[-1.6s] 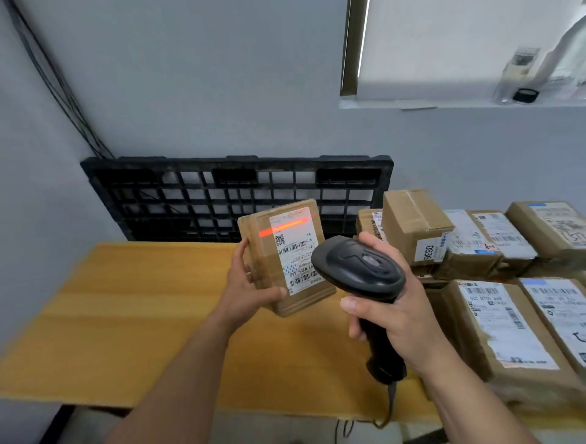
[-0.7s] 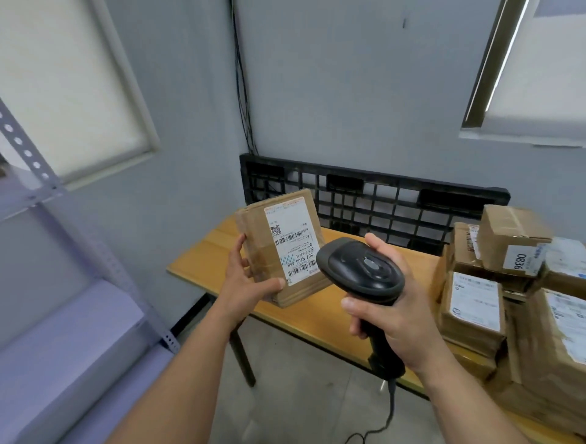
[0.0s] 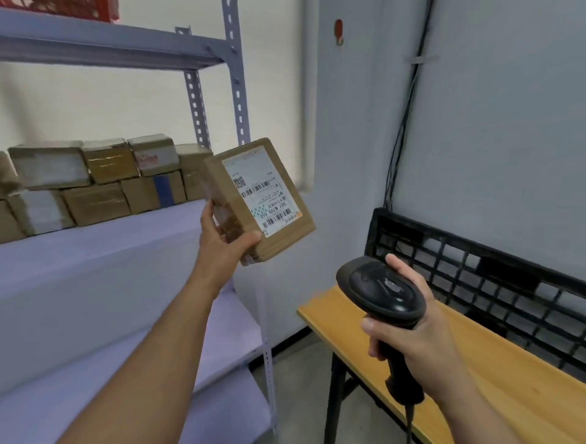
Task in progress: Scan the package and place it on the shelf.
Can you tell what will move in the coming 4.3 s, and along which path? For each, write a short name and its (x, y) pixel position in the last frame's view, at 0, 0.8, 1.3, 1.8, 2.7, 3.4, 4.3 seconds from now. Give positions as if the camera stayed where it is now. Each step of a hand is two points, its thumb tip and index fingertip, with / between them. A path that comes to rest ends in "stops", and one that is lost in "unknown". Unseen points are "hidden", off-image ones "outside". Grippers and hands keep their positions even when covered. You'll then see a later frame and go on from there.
black handheld barcode scanner: (383, 297) (292, 241) (295, 243) (308, 261) outside hidden hidden
brown cardboard box with QR code label: (258, 200) (198, 184) (194, 179) (185, 186) stops
left hand: (261, 233)/(216, 199) (189, 172)/(173, 167) (217, 188)/(195, 170) (229, 206)/(201, 183) outside/(526, 417) outside outside
right hand: (361, 329)/(380, 259) (278, 266)/(292, 216) (278, 268)/(297, 219) (289, 287)/(309, 235) outside unknown

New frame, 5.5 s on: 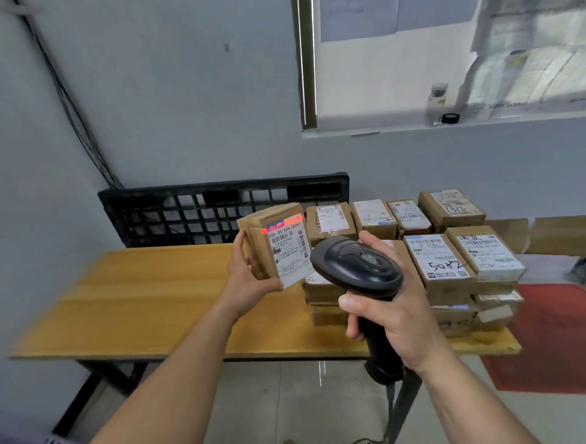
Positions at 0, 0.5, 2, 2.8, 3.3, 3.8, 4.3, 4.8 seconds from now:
black handheld barcode scanner: (360, 272) (299, 292) outside outside outside outside (95, 340) (289, 299)
small cardboard box with 0836 sticker: (277, 245) (225, 255) outside outside outside outside stops
left hand: (288, 289)/(247, 227) (233, 301)/(186, 240) outside outside outside outside (95, 338)/(58, 312) (259, 306)/(232, 279)
right hand: (339, 303)/(355, 233) (277, 332)/(293, 249) outside outside outside outside (81, 387)/(85, 296) (274, 334)/(283, 262)

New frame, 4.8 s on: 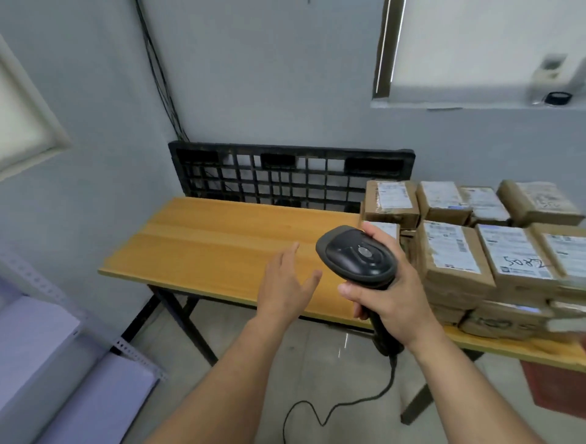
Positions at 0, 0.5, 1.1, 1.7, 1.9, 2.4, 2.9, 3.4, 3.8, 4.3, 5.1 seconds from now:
black handheld barcode scanner: (359, 262) (428, 242) (443, 233) (439, 228) (437, 223) (428, 254) (376, 258) (184, 244) outside outside outside
small taped cardboard box with large white label: (385, 233) (385, 233) (386, 243) (373, 225) (362, 219) (342, 230) (286, 232) (71, 223) outside outside outside
left hand: (320, 265)/(295, 236) (365, 242)/(350, 234) (373, 238)/(366, 243) (366, 247)/(351, 200) (357, 245)/(338, 197) (337, 260)/(311, 206) (288, 261)/(251, 209) (99, 253)/(28, 215) outside outside outside
right hand: (338, 291)/(358, 225) (405, 263)/(433, 212) (422, 248)/(451, 211) (415, 243)/(443, 201) (413, 242)/(438, 194) (404, 281)/(424, 218) (349, 288)/(372, 215) (166, 283)/(173, 203) outside outside outside

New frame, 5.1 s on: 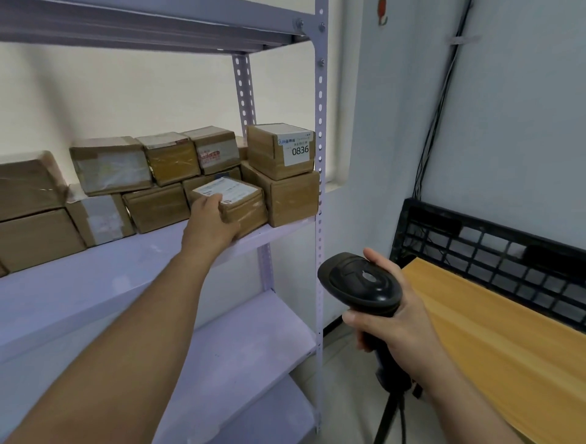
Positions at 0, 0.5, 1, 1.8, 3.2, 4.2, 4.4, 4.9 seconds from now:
black handheld barcode scanner: (362, 287) (365, 283) (441, 334) outside outside outside outside outside
left hand: (238, 221)/(218, 192) (234, 217)/(221, 188) (323, 296)/(295, 260) outside outside outside outside outside
right hand: (343, 321)/(358, 253) (347, 318)/(361, 248) (418, 373)/(435, 291) outside outside outside outside outside

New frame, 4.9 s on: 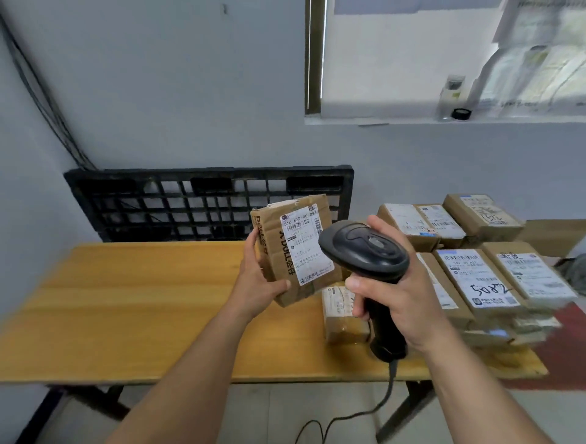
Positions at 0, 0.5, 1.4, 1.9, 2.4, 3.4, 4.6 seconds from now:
black handheld barcode scanner: (365, 255) (344, 381) hidden hidden hidden hidden outside
flat cardboard box with black lettering: (298, 249) (242, 345) hidden hidden hidden hidden hidden
left hand: (291, 286)/(257, 226) (236, 385)/(177, 311) unknown
right hand: (338, 287)/(361, 217) outside/(330, 316) unknown

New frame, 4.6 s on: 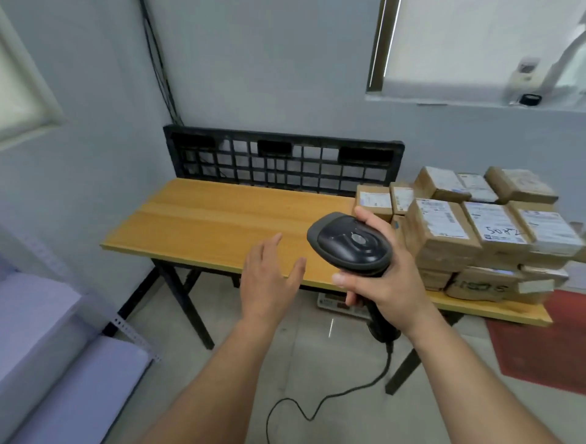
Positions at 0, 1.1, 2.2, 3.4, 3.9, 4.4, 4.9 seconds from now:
black handheld barcode scanner: (352, 247) (430, 196) (428, 208) (302, 287) (189, 297) (116, 290) outside
small yellow-taped box with handwritten number: hidden (373, 242) (361, 221) (200, 258) (102, 271) (22, 263) outside
left hand: (302, 255)/(277, 230) (369, 237)/(361, 240) (358, 244)/(338, 200) (178, 257)/(186, 234) (70, 270)/(81, 242) outside outside
right hand: (332, 281)/(351, 209) (415, 208)/(435, 176) (412, 225)/(426, 186) (285, 336)/(290, 244) (174, 348)/(179, 257) (102, 341)/(104, 245) outside

